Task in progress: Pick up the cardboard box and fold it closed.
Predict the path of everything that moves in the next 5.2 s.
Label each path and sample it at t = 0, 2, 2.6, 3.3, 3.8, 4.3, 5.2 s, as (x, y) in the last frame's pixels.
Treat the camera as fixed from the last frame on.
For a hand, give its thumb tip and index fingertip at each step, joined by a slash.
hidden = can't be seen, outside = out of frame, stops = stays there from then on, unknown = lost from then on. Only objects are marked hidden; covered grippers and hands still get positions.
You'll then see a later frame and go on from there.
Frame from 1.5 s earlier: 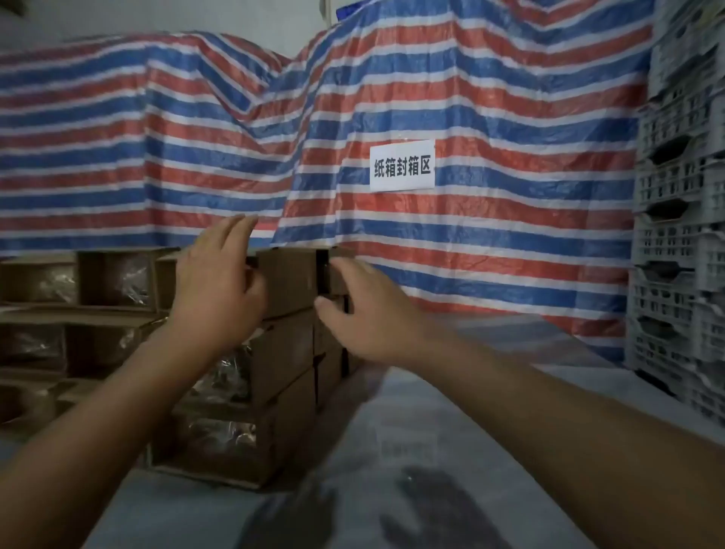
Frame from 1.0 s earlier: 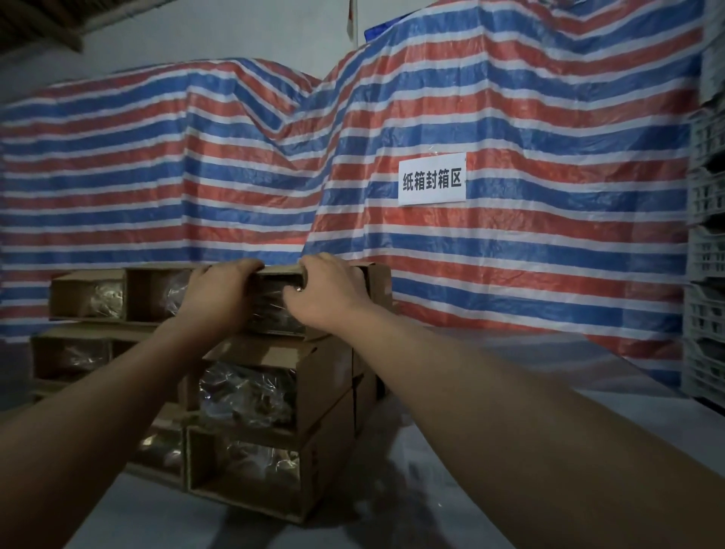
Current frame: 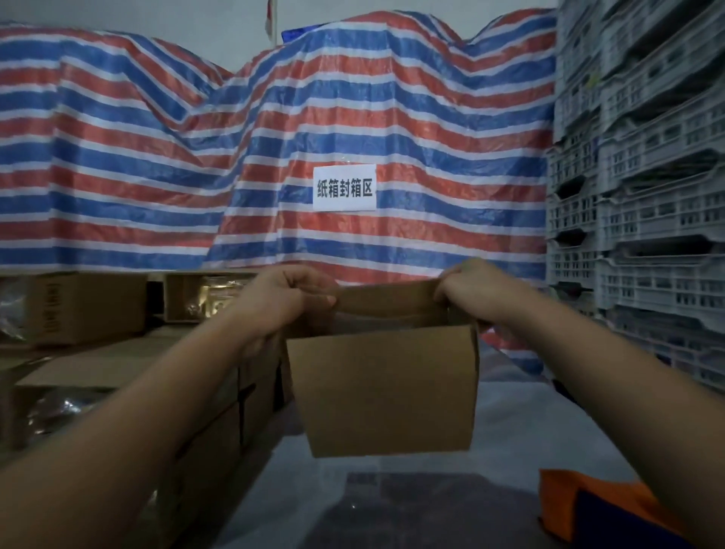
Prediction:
small brown cardboard box: (383, 374) (404, 456) (405, 462) (407, 464) (406, 465) stops
left hand: (329, 301)/(337, 288) (316, 389)/(331, 378) (320, 381)/(327, 373) (342, 409)/(353, 402) (330, 426)/(340, 408) (338, 421)/(355, 405) (364, 394)/(371, 402)
right hand: (446, 294)/(440, 307) (455, 357)/(441, 356) (467, 365)/(442, 365) (427, 410)/(418, 395) (500, 378)/(474, 385) (456, 411)/(456, 420) (457, 396)/(455, 408)

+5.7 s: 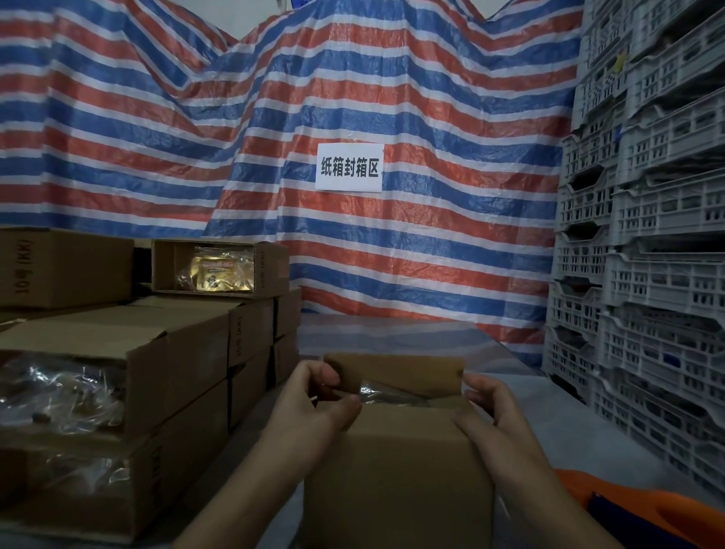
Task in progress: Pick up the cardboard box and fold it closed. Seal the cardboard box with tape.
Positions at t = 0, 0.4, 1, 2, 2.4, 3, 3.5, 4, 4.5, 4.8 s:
small brown cardboard box: (398, 462) (399, 462) (400, 475) stops
orange and blue tape dispenser: (640, 512) (640, 512) (640, 512) outside (640, 541) (448, 355) (437, 356) (435, 357) (432, 358) (446, 362)
left hand: (357, 400)/(340, 386) (368, 402)/(326, 328) (375, 384)/(370, 394) (442, 435)/(425, 408) (439, 417)/(424, 385) (361, 328)/(395, 368) (358, 318)/(369, 329) (359, 310)/(370, 318) (359, 350)/(353, 339) (335, 365)/(329, 352)
right hand: (448, 401)/(458, 371) (445, 419)/(455, 361) (449, 410)/(429, 408) (584, 500)/(651, 520) (570, 481)/(635, 506) (417, 277)/(416, 324) (405, 281)/(408, 324) (406, 280)/(410, 326) (393, 285)/(405, 325) (396, 301)/(415, 337)

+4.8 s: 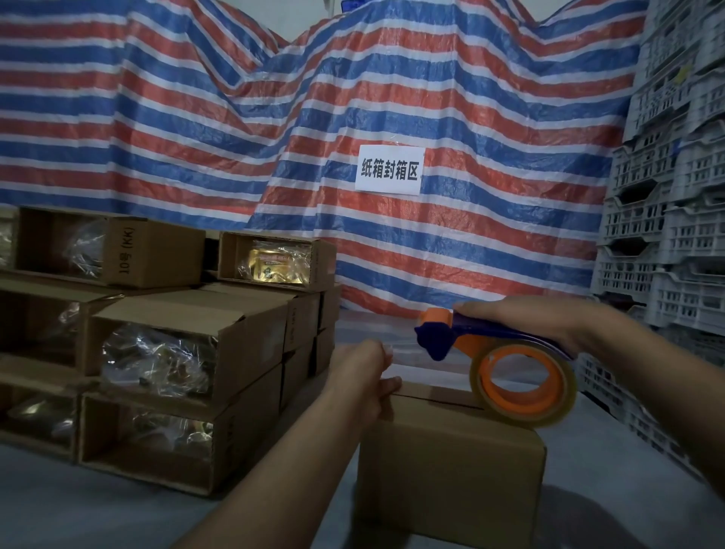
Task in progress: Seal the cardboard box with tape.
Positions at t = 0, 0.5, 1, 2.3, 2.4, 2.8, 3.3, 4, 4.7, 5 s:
orange and blue tape dispenser: (503, 364) (506, 376) (495, 380) (494, 383) (493, 384) (582, 384) (635, 424) (660, 460) (682, 469) (659, 451)
left hand: (387, 359)/(380, 347) (345, 357)/(351, 374) (346, 388)/(344, 406) (396, 397)/(410, 379) (395, 396)/(402, 377) (394, 397)/(392, 372) (455, 390)/(418, 376) (531, 452)/(480, 419) (561, 460)/(535, 398) (565, 463)/(546, 408)
right hand: (450, 304)/(464, 339) (435, 321)/(470, 348) (424, 332)/(461, 358) (421, 338)/(453, 359) (422, 338)/(457, 358) (496, 337)/(537, 357) (531, 366)/(557, 382) (557, 393)/(565, 407) (568, 418)/(606, 427) (549, 407)/(608, 397)

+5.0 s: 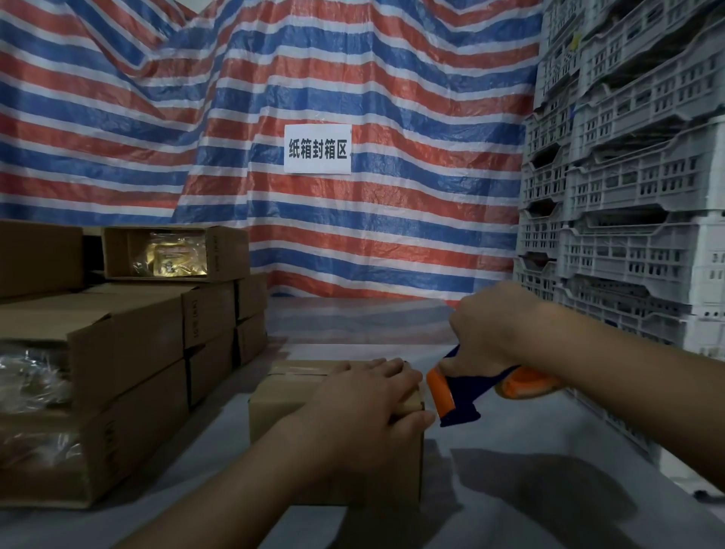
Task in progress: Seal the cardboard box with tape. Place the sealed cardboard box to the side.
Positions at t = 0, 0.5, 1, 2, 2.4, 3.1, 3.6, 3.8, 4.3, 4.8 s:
small brown cardboard box: (336, 434) (336, 435) (334, 435) (332, 439) (335, 417) (319, 342) (313, 334) stops
orange and blue tape dispenser: (496, 387) (530, 454) (545, 480) stops
left hand: (434, 411)/(428, 364) (432, 412)/(424, 365) (434, 412)/(424, 370) (301, 342)/(295, 309) (288, 398)/(272, 366) (295, 314)/(292, 319) (284, 300)/(288, 313) (295, 284)/(299, 295) (210, 179)/(218, 206) outside
right hand: (430, 362)/(479, 346) (478, 421)/(536, 435) (433, 320)/(424, 350) (438, 346)/(425, 354) (371, 401)/(392, 371) (343, 320)/(345, 331) (347, 302)/(349, 315) (341, 294)/(343, 301) (277, 267)/(278, 294) (23, 217)/(47, 206)

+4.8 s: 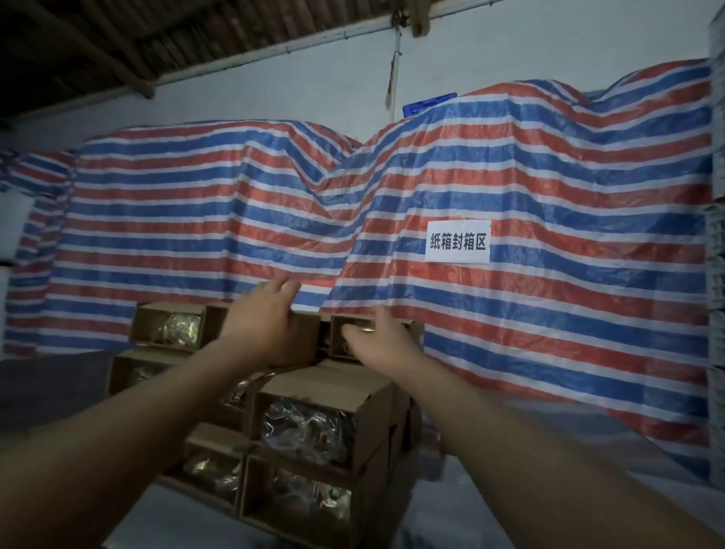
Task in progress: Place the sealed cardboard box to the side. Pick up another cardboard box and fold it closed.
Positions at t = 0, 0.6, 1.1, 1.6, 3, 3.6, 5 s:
small brown cardboard box: (266, 337) (266, 337) (258, 334) (298, 294) (568, 538) (563, 548) outside
left hand: (297, 314)/(302, 278) (242, 323)/(238, 279) (238, 318)/(236, 301) (255, 253)/(264, 245) (522, 423)/(525, 422) (498, 422)/(513, 416) (492, 464)/(497, 453)
right hand: (344, 323)/(352, 315) (245, 311)/(272, 294) (269, 316)/(269, 311) (328, 249)/(322, 253) (626, 456)/(614, 457) (622, 456)/(609, 468) (660, 474)/(630, 508)

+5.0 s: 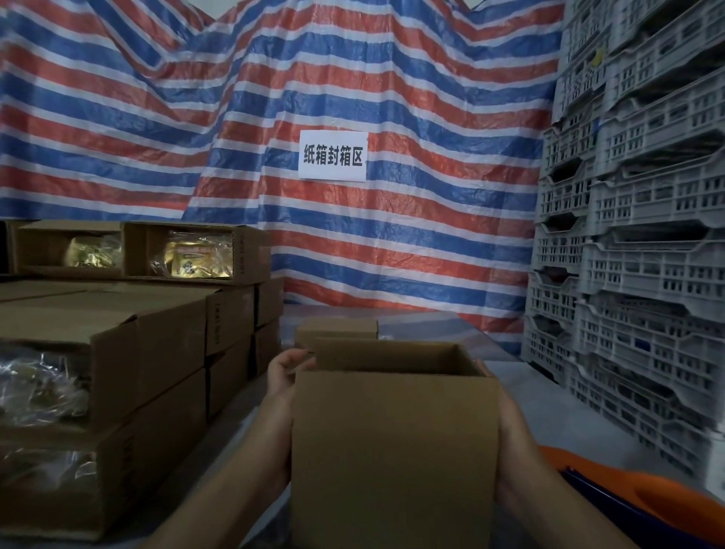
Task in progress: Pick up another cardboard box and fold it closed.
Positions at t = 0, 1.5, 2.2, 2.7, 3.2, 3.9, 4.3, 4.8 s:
small brown cardboard box: (395, 447) (394, 454) (393, 456) (395, 456) (394, 466) stops
left hand: (312, 378)/(319, 364) (324, 359)/(352, 379) (322, 376)/(347, 387) (325, 371)/(315, 326) (316, 371)/(332, 386) (362, 351)/(361, 378) (431, 438)/(422, 375) (430, 435)/(417, 377)
right hand: (473, 356)/(441, 396) (444, 390)/(436, 408) (439, 395)/(423, 380) (441, 395)/(424, 379) (439, 395)/(422, 378) (441, 387)/(425, 381) (437, 386)/(424, 380) (522, 405)/(549, 407)

